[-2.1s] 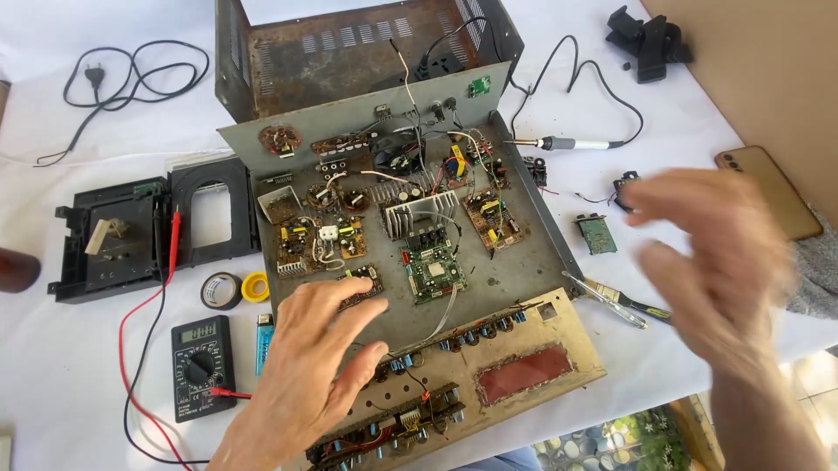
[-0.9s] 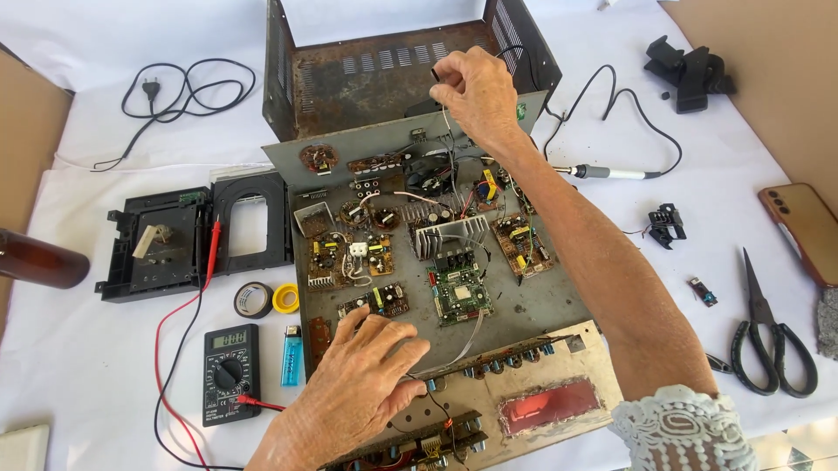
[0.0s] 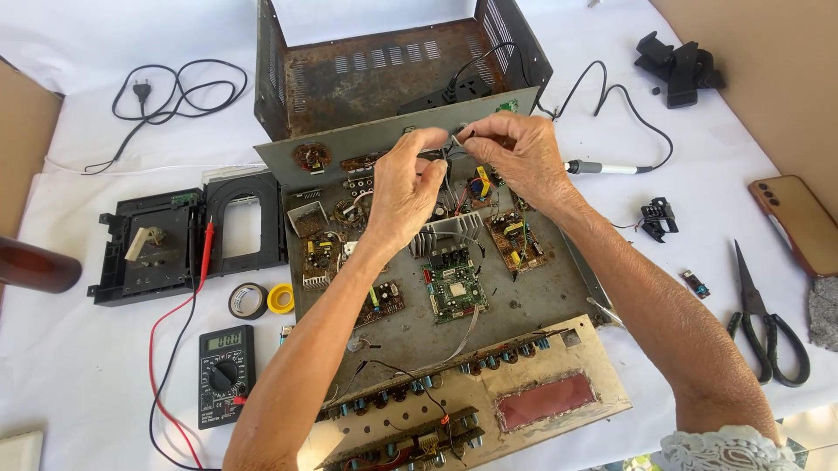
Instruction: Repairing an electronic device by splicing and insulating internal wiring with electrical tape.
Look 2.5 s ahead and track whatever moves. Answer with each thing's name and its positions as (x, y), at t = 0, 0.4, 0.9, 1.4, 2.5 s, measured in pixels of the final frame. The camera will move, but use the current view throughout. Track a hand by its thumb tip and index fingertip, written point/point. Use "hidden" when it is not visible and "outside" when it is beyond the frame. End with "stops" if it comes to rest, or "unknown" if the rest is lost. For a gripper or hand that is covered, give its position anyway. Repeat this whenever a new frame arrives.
long white wire: (453, 140) (465, 148) (479, 152) (480, 172) hidden
left hand: (441, 164)/(446, 132) (467, 159)/(474, 142) (472, 166)/(471, 167) (472, 175)/(473, 175) (476, 158)/(481, 166)
right hand: (461, 140)/(461, 131) (458, 149)/(458, 143) (497, 144)/(488, 137) (496, 163)/(487, 165) (494, 159)/(491, 158)

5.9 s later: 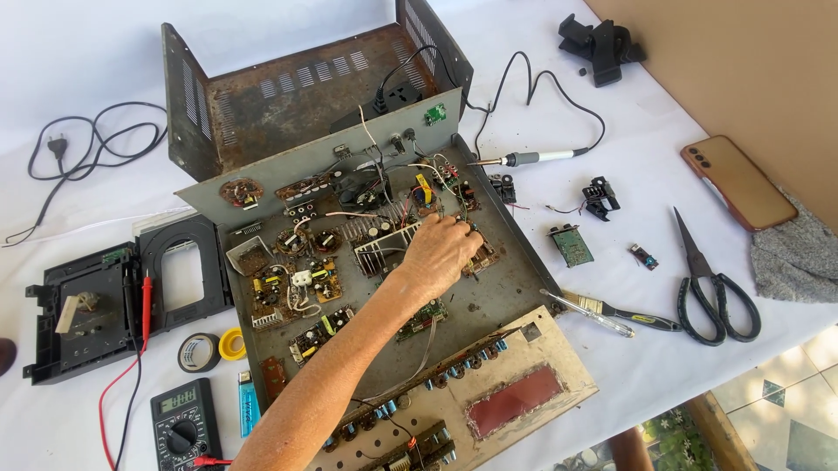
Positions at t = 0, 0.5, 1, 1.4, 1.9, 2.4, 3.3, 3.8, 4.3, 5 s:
thin green wire: (457, 203) (495, 232) (493, 231) (500, 242) hidden hidden (461, 207) (461, 207) (461, 207) hidden
left hand: (460, 254)/(466, 250) (487, 223)/(485, 222) (482, 224)/(482, 220) (494, 243)/(491, 240) (499, 246)/(497, 240) (506, 232)/(509, 230) (462, 288)/(465, 259) (454, 370)/(449, 346) (383, 327)/(384, 313) (281, 240)/(294, 218)

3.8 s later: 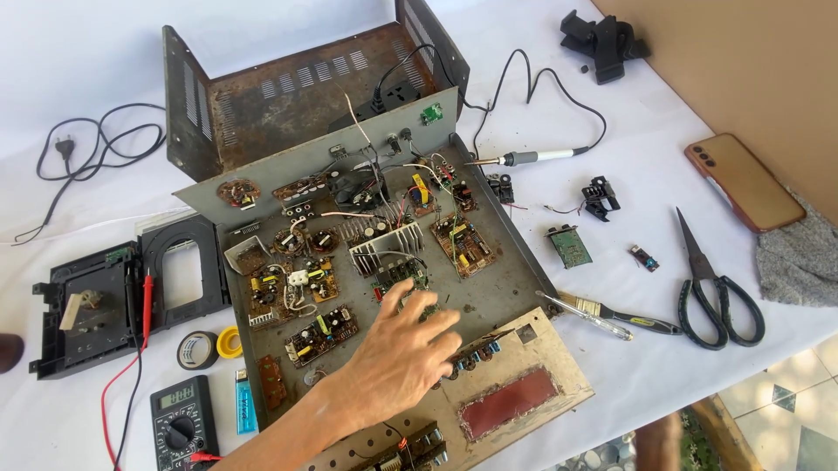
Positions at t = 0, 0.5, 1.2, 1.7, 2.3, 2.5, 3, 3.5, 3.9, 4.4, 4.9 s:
short grey wire: (399, 254) (399, 254) (399, 254) (399, 254) (399, 254) (399, 254) (399, 254) (344, 244) (358, 244) (399, 256) (405, 268)
left hand: (450, 373)/(445, 349) (378, 329)/(378, 316) (278, 241)/(290, 219) (339, 221)/(334, 221) (342, 212)/(341, 217) (327, 207)/(335, 207) (301, 218)/(313, 214) (333, 260)/(345, 247) (337, 253)/(343, 240) (407, 259)/(405, 250) (422, 263)/(424, 258)

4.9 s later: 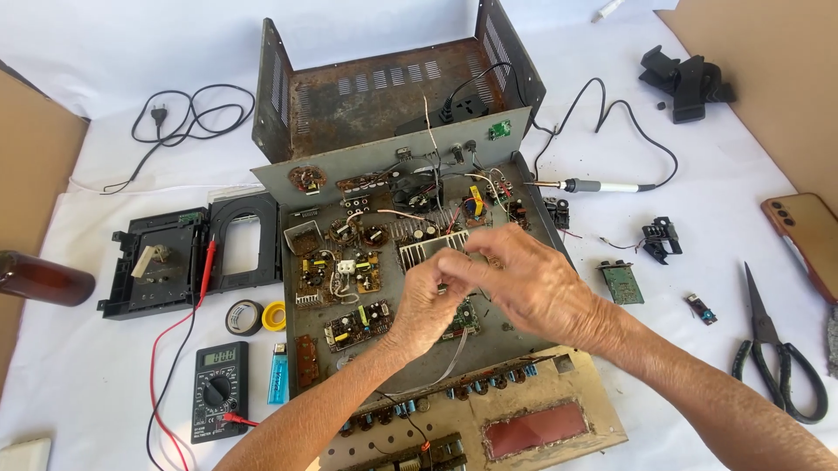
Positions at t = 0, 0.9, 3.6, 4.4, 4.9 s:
left hand: (477, 274)/(479, 269) (482, 265)/(485, 271) (334, 332)/(341, 317) (345, 393)/(349, 400) (330, 391)/(339, 400)
right hand: (483, 276)/(451, 252) (474, 263)/(485, 260) (714, 357)/(711, 345) (381, 383)/(396, 388) (373, 374)/(378, 355)

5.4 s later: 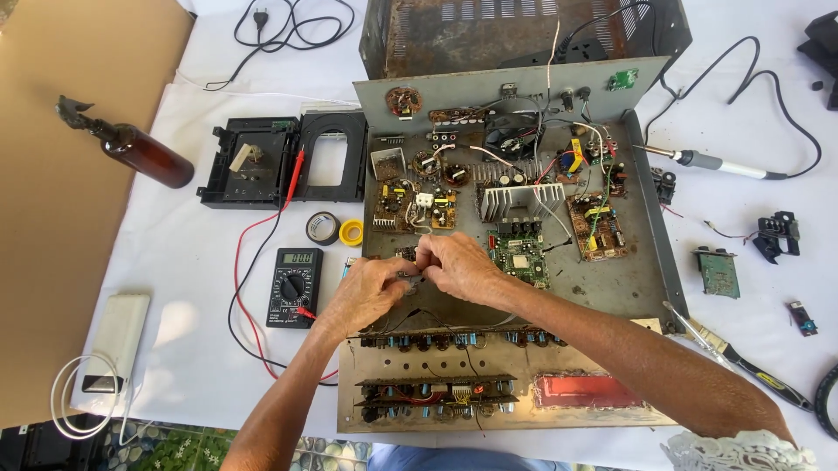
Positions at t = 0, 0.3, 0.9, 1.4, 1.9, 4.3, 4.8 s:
left hand: (406, 286)/(419, 278) (412, 290)/(418, 286) (413, 283)/(415, 292) (413, 283)/(414, 293) (406, 287)/(405, 290) (421, 294)/(429, 285) (458, 333)/(461, 318)
right hand: (427, 273)/(422, 271) (421, 274)/(418, 269) (416, 280)/(423, 278) (409, 288)/(420, 282) (405, 282)/(412, 280) outside outside

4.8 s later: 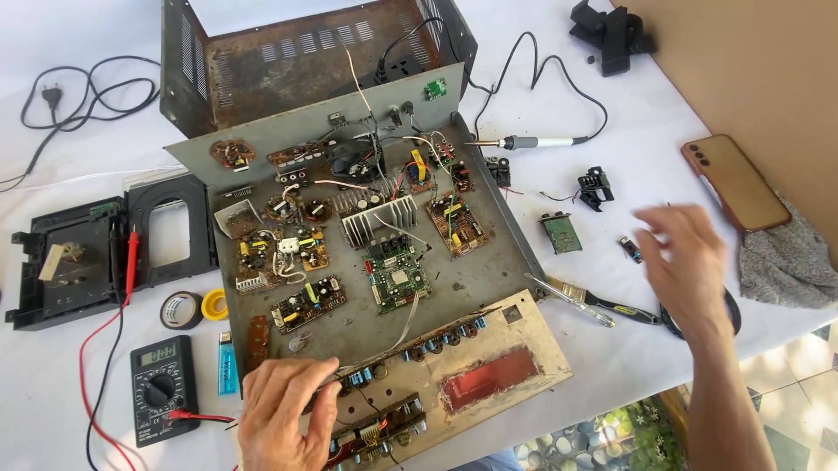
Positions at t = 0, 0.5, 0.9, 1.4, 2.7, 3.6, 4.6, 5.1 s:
black plastic component with thin wire lead: (594, 187) (601, 176) (495, 238) (411, 299) (488, 233) (339, 205) (333, 235) (426, 234)
left hand: (334, 380)/(334, 363) (356, 399)/(355, 379) (409, 350)/(407, 307) (399, 315)/(396, 309) (394, 251)/(398, 251) (319, 199)/(331, 192) (327, 236)/(330, 223) (432, 248)/(434, 222)
right hand: (644, 231)/(639, 215) (590, 181)/(595, 173) (520, 240)/(486, 239) (440, 289)/(424, 294) (482, 232)/(487, 215) (454, 237)/(473, 208) (472, 202)/(477, 192) (437, 235)/(435, 190)

